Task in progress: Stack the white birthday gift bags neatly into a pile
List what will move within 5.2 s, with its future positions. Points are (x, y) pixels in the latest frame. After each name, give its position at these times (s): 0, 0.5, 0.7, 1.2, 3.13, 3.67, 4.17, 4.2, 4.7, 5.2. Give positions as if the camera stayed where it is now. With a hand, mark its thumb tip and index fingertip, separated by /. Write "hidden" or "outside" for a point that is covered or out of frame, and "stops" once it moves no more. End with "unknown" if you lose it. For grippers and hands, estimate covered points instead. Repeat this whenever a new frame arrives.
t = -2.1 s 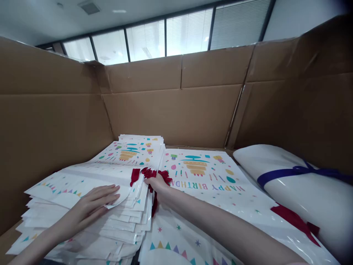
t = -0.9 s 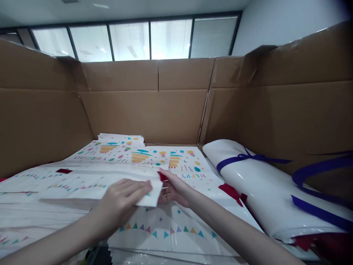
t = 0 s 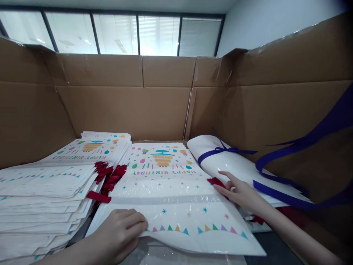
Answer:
white birthday gift bag: (164, 184) (160, 183) (160, 182) (162, 182) (157, 178) stops
white birthday gift bag: (74, 162) (74, 162) (74, 162) (74, 162) (74, 162) (74, 162) (74, 162) (68, 166) (70, 167) (81, 172)
left hand: (136, 233)/(150, 230) (148, 219)/(144, 223) (142, 215)/(146, 214) (116, 241)/(133, 215) (120, 210)/(128, 190) (73, 206)/(85, 183) (62, 200)/(72, 189) (62, 199)/(72, 186) (59, 199)/(74, 190) (75, 211)/(92, 195)
right hand: (213, 182)/(216, 173) (169, 217)/(174, 230) (171, 207)/(175, 217) (182, 249)/(165, 215) (196, 224)/(186, 197) (181, 202)/(175, 186) (116, 183)/(111, 184) (113, 183)/(108, 185) (100, 176)/(99, 184) (115, 183)/(121, 180)

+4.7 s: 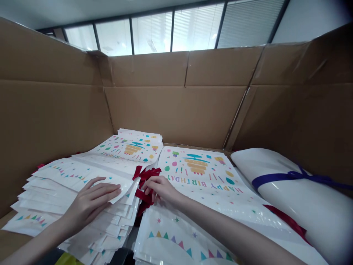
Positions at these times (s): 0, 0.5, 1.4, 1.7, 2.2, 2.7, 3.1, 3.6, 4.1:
white birthday gift bag: (113, 163) (123, 171) (203, 197) (205, 199) (201, 194) stops
white birthday gift bag: hidden hidden (114, 159) (114, 159) (114, 159) (114, 159) (113, 160) (112, 161) (124, 167)
left hand: (110, 199)/(123, 193) (124, 218)/(142, 205) (199, 259)/(214, 228) (197, 254)/(216, 230) (153, 204)/(167, 189) (110, 199)/(120, 180) (105, 190)/(117, 186) (105, 180)/(108, 180) (142, 208)/(148, 209)
right hand: (144, 182)/(143, 191) (164, 197)/(168, 192) (320, 243)/(302, 232) (325, 248)/(308, 237) (318, 245)/(311, 233) (228, 233)/(215, 205) (227, 232)/(214, 205) (227, 231)/(215, 206) (179, 186)/(174, 194)

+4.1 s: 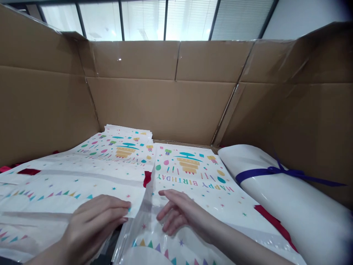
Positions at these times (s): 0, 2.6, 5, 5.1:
white birthday gift bag: (105, 168) (187, 192) hidden hidden
white birthday gift bag: hidden (92, 160) (185, 195) (185, 195)
left hand: (119, 217)/(125, 217) (83, 186)/(94, 179) (96, 198)/(106, 178) (96, 198)/(106, 181)
right hand: (163, 188)/(158, 195) (257, 205)/(251, 190) (278, 219)/(273, 203) (270, 205)/(266, 193)

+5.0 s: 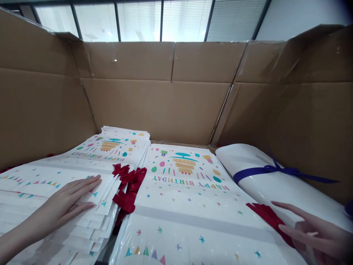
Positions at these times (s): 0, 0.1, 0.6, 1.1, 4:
white birthday gift bag: (88, 163) (88, 163) (82, 166) (94, 177) (180, 191)
left hand: (91, 203)/(101, 181) (91, 203)/(101, 185) (76, 193)/(90, 183) (100, 223)/(121, 214) (75, 181)/(82, 182)
right hand: (275, 218)/(270, 201) (266, 204)/(263, 191) (173, 178)/(173, 176) (135, 196)/(138, 184) (198, 192)/(193, 190)

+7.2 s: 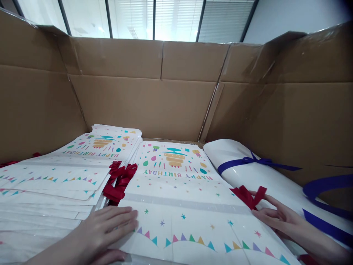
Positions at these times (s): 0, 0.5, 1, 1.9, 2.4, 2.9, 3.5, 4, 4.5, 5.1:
white birthday gift bag: (80, 160) (80, 160) (80, 160) (74, 162) (76, 163) (78, 165) (119, 166) (175, 182) stops
left hand: (120, 245)/(138, 223) (119, 189)/(124, 192) (73, 206)/(87, 186) (74, 194)/(83, 188) (72, 194)/(78, 192) (74, 204)/(82, 196) (65, 210)/(87, 198) (131, 229)/(150, 228) (145, 239)/(158, 237) (86, 190)/(96, 187)

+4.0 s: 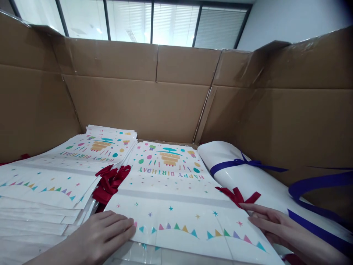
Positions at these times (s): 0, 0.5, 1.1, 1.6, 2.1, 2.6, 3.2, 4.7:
left hand: (118, 232)/(138, 231) (132, 242)/(146, 239) (75, 192)/(86, 189) unknown
right hand: (245, 211)/(234, 208) (251, 210)/(243, 209) unknown

